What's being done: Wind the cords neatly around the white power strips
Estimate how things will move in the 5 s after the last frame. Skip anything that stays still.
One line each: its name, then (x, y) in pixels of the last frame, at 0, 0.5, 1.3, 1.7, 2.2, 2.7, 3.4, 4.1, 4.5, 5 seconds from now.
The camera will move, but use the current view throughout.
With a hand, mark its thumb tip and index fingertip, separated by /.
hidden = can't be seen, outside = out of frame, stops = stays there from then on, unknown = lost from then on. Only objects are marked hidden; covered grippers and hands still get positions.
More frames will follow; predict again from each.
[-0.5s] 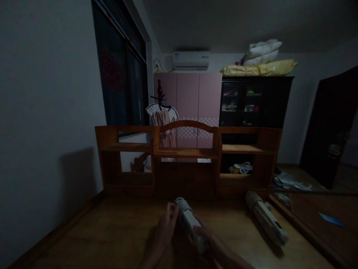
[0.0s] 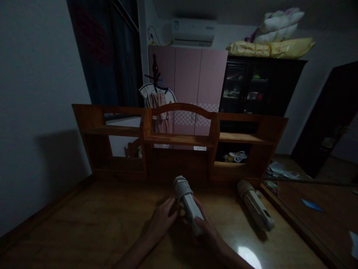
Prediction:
left hand: (176, 209)/(178, 203) (176, 206)/(177, 207) (173, 208)/(175, 207) (174, 209)/(175, 209) (174, 205)/(174, 204) (175, 205)/(176, 208) (176, 203)/(176, 206) (175, 208)/(174, 210) stops
right hand: (199, 216)/(194, 197) (201, 214)/(194, 198) (195, 217)/(190, 201) (193, 221)/(189, 203) (193, 219)/(190, 202) (198, 215)/(192, 203) (199, 213)/(193, 202) (198, 221)/(193, 204) stops

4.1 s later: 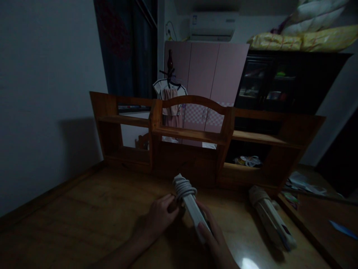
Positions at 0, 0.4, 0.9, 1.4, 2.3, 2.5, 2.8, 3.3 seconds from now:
left hand: (177, 205)/(176, 207) (177, 204)/(177, 206) (176, 205)/(177, 205) (177, 206)/(177, 204) (177, 206)/(179, 204) (178, 204)/(180, 203) (181, 202)/(181, 202) (176, 200)/(180, 198)
right hand: (202, 223)/(197, 203) (200, 222)/(197, 203) (199, 223)/(196, 204) (198, 223)/(195, 204) (200, 221)/(195, 204) (201, 219)/(197, 203) (206, 215)/(200, 202) (206, 220)/(203, 202)

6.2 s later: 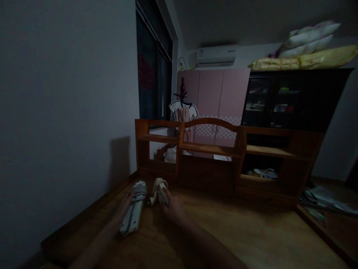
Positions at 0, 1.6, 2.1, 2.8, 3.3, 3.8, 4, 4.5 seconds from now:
off-white power strip with cream cord: (162, 194) (171, 194) stops
right hand: (163, 203)/(165, 188) (227, 231)/(221, 222) (229, 229)/(223, 222) (228, 230)/(221, 216) (228, 232)/(221, 215) (229, 231)/(223, 221) stops

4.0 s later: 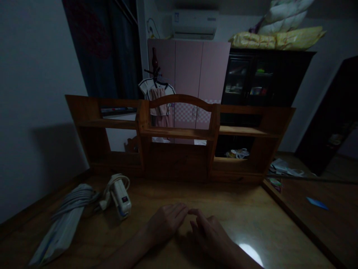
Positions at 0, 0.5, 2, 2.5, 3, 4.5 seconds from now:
off-white power strip with cream cord: (120, 197) (120, 197) hidden (133, 209) (194, 203) (195, 206)
right hand: (194, 227)/(188, 215) (194, 226)/(189, 215) (202, 222)/(201, 225) (203, 227)/(202, 231) (210, 207)/(199, 223) (199, 211)/(196, 201)

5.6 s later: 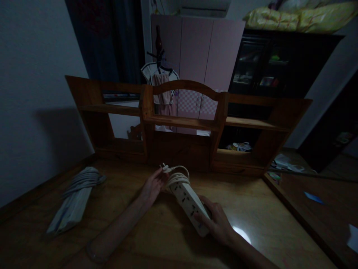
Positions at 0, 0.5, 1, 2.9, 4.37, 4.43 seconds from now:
off-white power strip with cream cord: (188, 202) (194, 197) (195, 194) (171, 200) (174, 206) (174, 206)
left hand: (162, 172)/(164, 169) (166, 176)/(166, 174) (182, 183)/(186, 191) (176, 183)/(183, 193) (182, 193)/(185, 196) (182, 193)/(185, 196)
right hand: (197, 214)/(193, 199) (203, 203)/(199, 195) (203, 201)/(198, 193) (217, 187)/(215, 188) unknown

